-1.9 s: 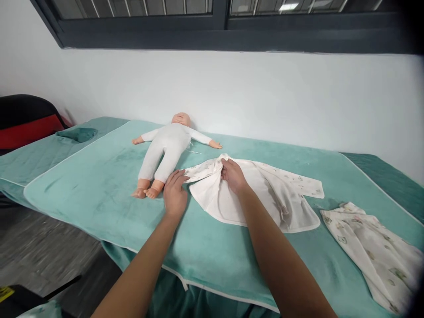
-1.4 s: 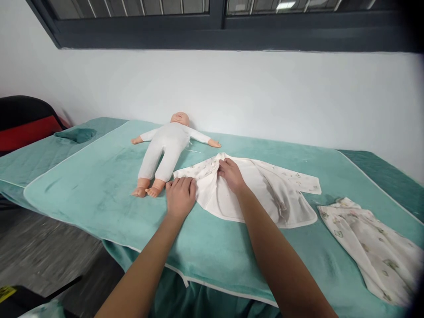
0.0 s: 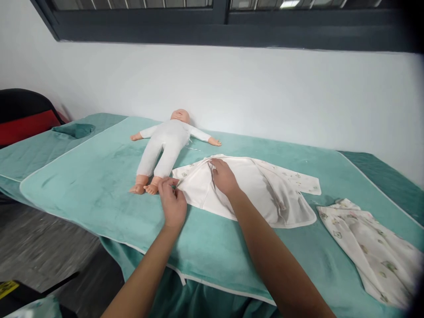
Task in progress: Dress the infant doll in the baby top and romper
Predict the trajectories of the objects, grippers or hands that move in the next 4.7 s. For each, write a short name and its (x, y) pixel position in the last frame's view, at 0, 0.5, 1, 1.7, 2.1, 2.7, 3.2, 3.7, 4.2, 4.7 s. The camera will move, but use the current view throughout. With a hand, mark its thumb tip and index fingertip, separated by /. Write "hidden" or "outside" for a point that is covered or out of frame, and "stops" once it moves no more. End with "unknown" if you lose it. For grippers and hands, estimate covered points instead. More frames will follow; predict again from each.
white printed baby top: (243, 188) (241, 190) (237, 191) (237, 203) stops
left hand: (177, 191)/(179, 183) (180, 187)/(184, 184) (180, 188)/(186, 184) (184, 188)/(190, 185) (183, 189)/(189, 185) (190, 191)/(196, 187) (213, 203)/(209, 207) (210, 201)/(208, 206) stops
right hand: (215, 169)/(210, 162) (207, 184)/(211, 171) (225, 169)/(228, 160) (244, 176)/(253, 167) (243, 184)/(253, 174) (245, 193)/(255, 181) (244, 199)/(254, 187) (233, 223)/(242, 202) (213, 191)/(214, 179) (213, 167)/(214, 160)

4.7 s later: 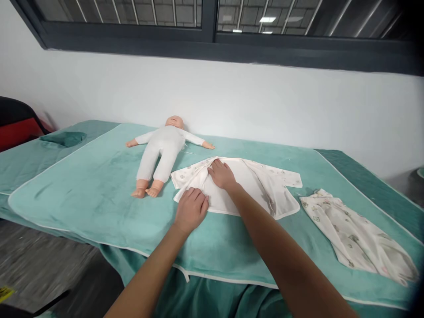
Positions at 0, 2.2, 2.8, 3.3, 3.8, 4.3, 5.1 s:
infant doll: (166, 141) (250, 175) (237, 176) (238, 179) (243, 180) (249, 183) (248, 177)
white printed baby top: (235, 185) (235, 185) (235, 185) (235, 185) (216, 180) (216, 183) (226, 183)
left hand: (206, 198)/(205, 204) (252, 187)/(238, 168) (240, 188)/(224, 173) (226, 185)/(219, 176) (212, 172)/(209, 167) (193, 168)/(194, 169) (203, 167)/(202, 163)
right hand: (209, 168)/(209, 163) (250, 140)/(252, 139) (240, 149)/(242, 145) (212, 159)/(210, 154) (207, 157)/(212, 157) (214, 166)/(216, 166) (270, 156)/(269, 161)

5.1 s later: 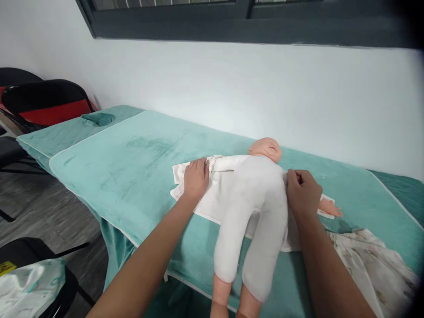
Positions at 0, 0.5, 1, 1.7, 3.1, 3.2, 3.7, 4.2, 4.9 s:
infant doll: (258, 188) (257, 185) (256, 184) (239, 188) (241, 191) (241, 191) (241, 191) (235, 191) (245, 198)
white printed baby top: (217, 194) (215, 194) (217, 191) (226, 179) (234, 184) (236, 181) (226, 191) (224, 188) (284, 221)
left hand: (207, 166)/(207, 161) (210, 167)/(207, 162) (215, 163)/(213, 167) (240, 157)/(235, 161) (227, 235)/(242, 227) (237, 236)/(251, 231) (188, 177)/(188, 162) (170, 176)/(174, 161) (278, 181)/(289, 166)
right hand: (293, 169)/(290, 174) (289, 178)/(286, 183) (289, 172)/(281, 171) (266, 185)/(262, 171) (244, 152)/(242, 151) (249, 150)/(248, 149) (268, 156)/(267, 154) (298, 177)/(296, 185) (303, 178)/(297, 178)

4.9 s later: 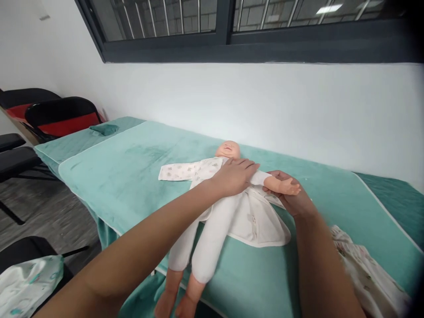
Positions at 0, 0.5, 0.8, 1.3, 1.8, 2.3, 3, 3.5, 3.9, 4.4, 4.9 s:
infant doll: (219, 196) (217, 193) (211, 190) (209, 182) (215, 192) stops
white printed baby top: (246, 215) (246, 213) (247, 205) (249, 193) (232, 186) (224, 185) (216, 188) (210, 191) (211, 189) (207, 190) (208, 192)
left hand: (250, 182)/(260, 167) (253, 175)/(255, 170) (244, 166)/(253, 163) (245, 170)/(247, 164) (235, 155)/(241, 155) (214, 174)/(215, 172) (183, 217)/(186, 205) (174, 207)/(175, 206) (169, 209)/(172, 205) (177, 212)/(180, 214) (170, 202)/(176, 210)
right hand: (272, 179)/(269, 179) (248, 186)/(249, 186) unknown

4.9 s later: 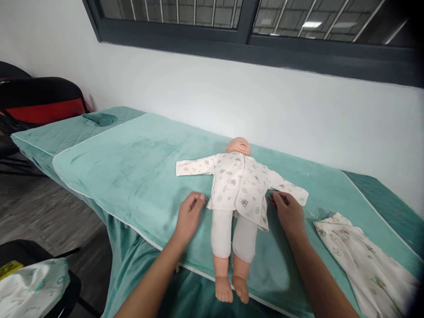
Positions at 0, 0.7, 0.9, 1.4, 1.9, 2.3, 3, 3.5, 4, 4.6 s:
infant doll: (237, 186) (242, 174) (247, 162) (251, 166) stops
white printed baby top: (239, 184) (243, 173) (247, 163) stops
white printed baby pants: (366, 263) (366, 263) (366, 263) (366, 263) (366, 263) (381, 269) (287, 263) (199, 273) (210, 263) (224, 263)
left hand: (202, 193)/(205, 201) (228, 157)/(221, 156) (231, 152)/(224, 149) (201, 157)/(194, 150) (218, 188)/(219, 184) (239, 240)/(243, 224) (290, 289)/(278, 241) unknown
right hand: (273, 191)/(272, 192) (264, 168)/(259, 165) (270, 159)/(263, 157) (314, 180)/(311, 174) (309, 250)/(310, 235) (345, 246)/(344, 228) (310, 296)/(307, 277) unknown

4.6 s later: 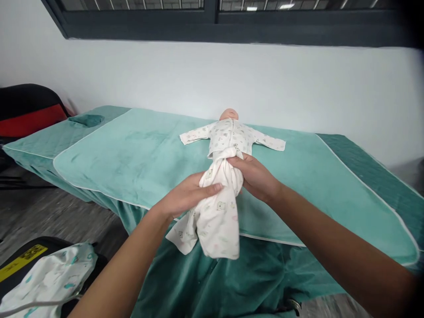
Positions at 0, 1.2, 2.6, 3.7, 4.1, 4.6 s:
infant doll: (230, 141) (230, 141) (230, 132) (228, 131) (231, 131) (232, 131)
white printed baby pants: (215, 208) (229, 204) (235, 174) (228, 177) (227, 177) (227, 173)
left hand: (222, 185)/(225, 181) (233, 180)/(233, 183) (234, 143)/(239, 140) (232, 142)/(230, 140) (232, 136)/(230, 138) (232, 139)/(234, 145)
right hand: (223, 159)/(218, 163) (245, 188)/(244, 188) unknown

